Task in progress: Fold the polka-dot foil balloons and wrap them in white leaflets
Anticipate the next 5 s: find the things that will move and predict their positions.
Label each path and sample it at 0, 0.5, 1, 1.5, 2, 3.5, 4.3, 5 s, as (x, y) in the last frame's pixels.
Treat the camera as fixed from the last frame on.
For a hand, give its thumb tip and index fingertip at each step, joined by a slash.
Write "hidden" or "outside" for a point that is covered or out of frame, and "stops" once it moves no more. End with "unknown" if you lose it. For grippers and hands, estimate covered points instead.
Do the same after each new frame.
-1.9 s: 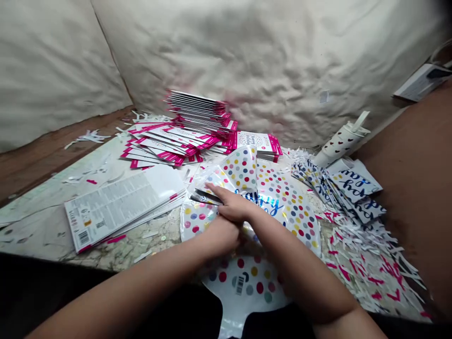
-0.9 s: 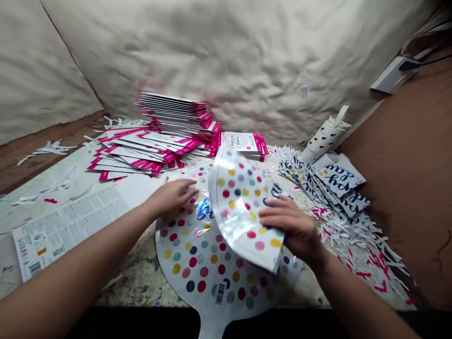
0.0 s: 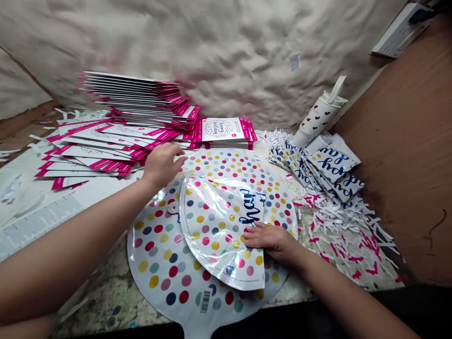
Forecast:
polka-dot foil birthday balloon: (226, 229) (229, 212) (224, 202) (230, 207) (233, 239) (219, 200) (274, 181) (313, 169)
polka-dot foil birthday balloon: (194, 240) (194, 240) (194, 240) (194, 240) (194, 240) (194, 240) (209, 230) (223, 221)
left hand: (194, 163)/(193, 162) (224, 214)/(231, 194) (236, 250)/(233, 217) (224, 235)/(225, 209) (215, 258)/(236, 241) (216, 212)/(208, 208) unknown
right hand: (256, 245)/(244, 246) (269, 236)/(262, 240) (263, 202)/(264, 205) (251, 238)/(240, 231) (254, 250)/(236, 243) (220, 215)/(216, 191) unknown

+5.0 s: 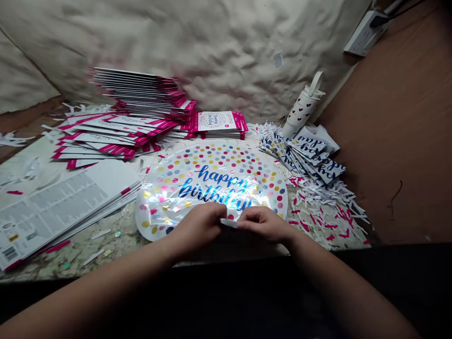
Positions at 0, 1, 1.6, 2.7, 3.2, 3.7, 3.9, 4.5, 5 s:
polka-dot foil birthday balloon: (214, 191) (221, 178) (211, 179) (214, 167) (211, 183) (212, 185) (211, 185) (209, 177) (203, 176)
polka-dot foil birthday balloon: hidden (226, 228) (226, 228) (210, 191) (204, 231) (204, 228) (200, 214) stops
left hand: (213, 227)/(219, 227) (179, 294)/(176, 298) (148, 253)/(150, 236) unknown
right hand: (241, 229)/(244, 226) (241, 200)/(238, 207) (242, 210)/(237, 213) (261, 186)/(259, 189) (271, 210)/(268, 214) (269, 219)/(260, 210) (275, 219)/(269, 219) (262, 182)/(266, 191) (220, 174)/(226, 162)

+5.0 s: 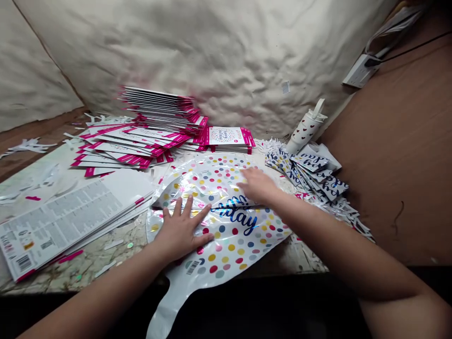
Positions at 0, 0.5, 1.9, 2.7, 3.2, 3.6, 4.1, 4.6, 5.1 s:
polka-dot foil birthday balloon: (215, 188) (219, 190) (216, 188) (261, 132) (230, 211) (233, 220) (241, 210) (248, 202) (230, 229)
left hand: (212, 235)/(208, 206) (220, 222)/(210, 197) (170, 226)/(180, 210) (191, 239)/(193, 203) (183, 176)/(181, 165) (194, 180)/(202, 168) (202, 177)/(207, 171) (211, 177)/(214, 171) (196, 180)/(198, 171)
right hand: (233, 187)/(237, 176) (276, 218)/(279, 203) unknown

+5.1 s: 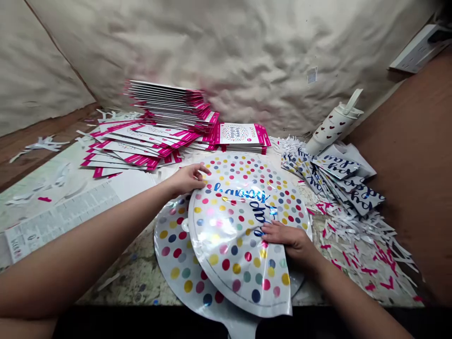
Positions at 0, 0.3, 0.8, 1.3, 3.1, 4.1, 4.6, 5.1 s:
polka-dot foil birthday balloon: (242, 243) (237, 242) (235, 217) (235, 209) (241, 207) (302, 179) (316, 170) (323, 179)
polka-dot foil birthday balloon: (222, 221) (222, 221) (222, 221) (222, 221) (222, 221) (243, 212) (227, 204) (241, 228)
left hand: (206, 184)/(207, 173) (242, 212)/(253, 208) (208, 201)/(214, 185) (244, 260)/(245, 228) unknown
right hand: (271, 245)/(262, 239) (268, 235)/(258, 235) (279, 233)/(269, 227) (275, 210)/(273, 196) (252, 211)/(248, 200) (327, 184)/(327, 168) (327, 167)/(333, 155) (302, 251)/(283, 248)

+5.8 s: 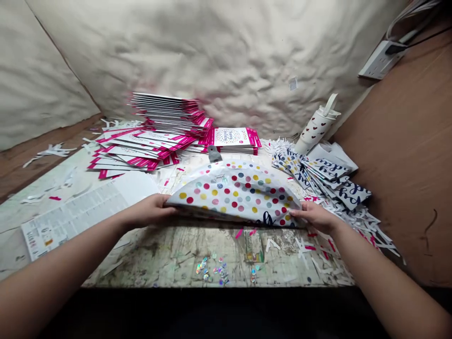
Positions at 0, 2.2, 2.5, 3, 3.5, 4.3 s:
polka-dot foil birthday balloon: (237, 196) (193, 192) (201, 201) (219, 230) (219, 230) (208, 215)
left hand: (185, 211)/(185, 211) (153, 228)/(160, 225) (186, 241)/(192, 240) (240, 218)/(248, 200) (245, 213)/(246, 198) (211, 245)/(220, 223)
right hand: (289, 211)/(285, 213) (183, 235)/(175, 216) (214, 220)/(208, 218) (250, 243)/(240, 235) (253, 247)/(242, 245) (244, 200)/(249, 210)

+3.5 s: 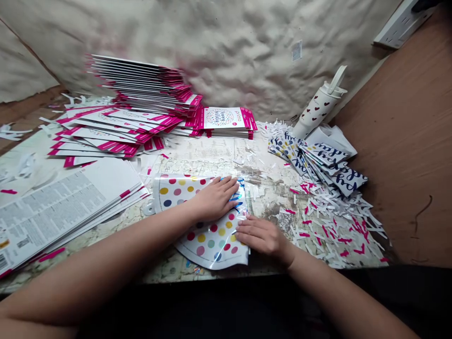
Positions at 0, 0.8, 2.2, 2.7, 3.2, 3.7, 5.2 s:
polka-dot foil birthday balloon: (210, 221) (197, 206) (222, 249) (221, 214) (214, 211) (223, 227) (291, 242)
stack of white leaflets: (65, 209) (65, 209) (65, 209) (65, 209) (65, 209) (65, 209) (140, 188)
left hand: (238, 203)/(240, 186) (201, 240)/(210, 215) (207, 264)/(224, 240) (206, 224)/(201, 236) (197, 215)/(195, 222) (205, 247)/(201, 235) (143, 171)/(141, 165)
right hand: (246, 239)/(235, 237) (237, 188)/(243, 199) (249, 247)/(251, 227) (239, 215)/(239, 223) (209, 212)/(208, 193) (218, 219)/(228, 176) (302, 234)/(295, 222)

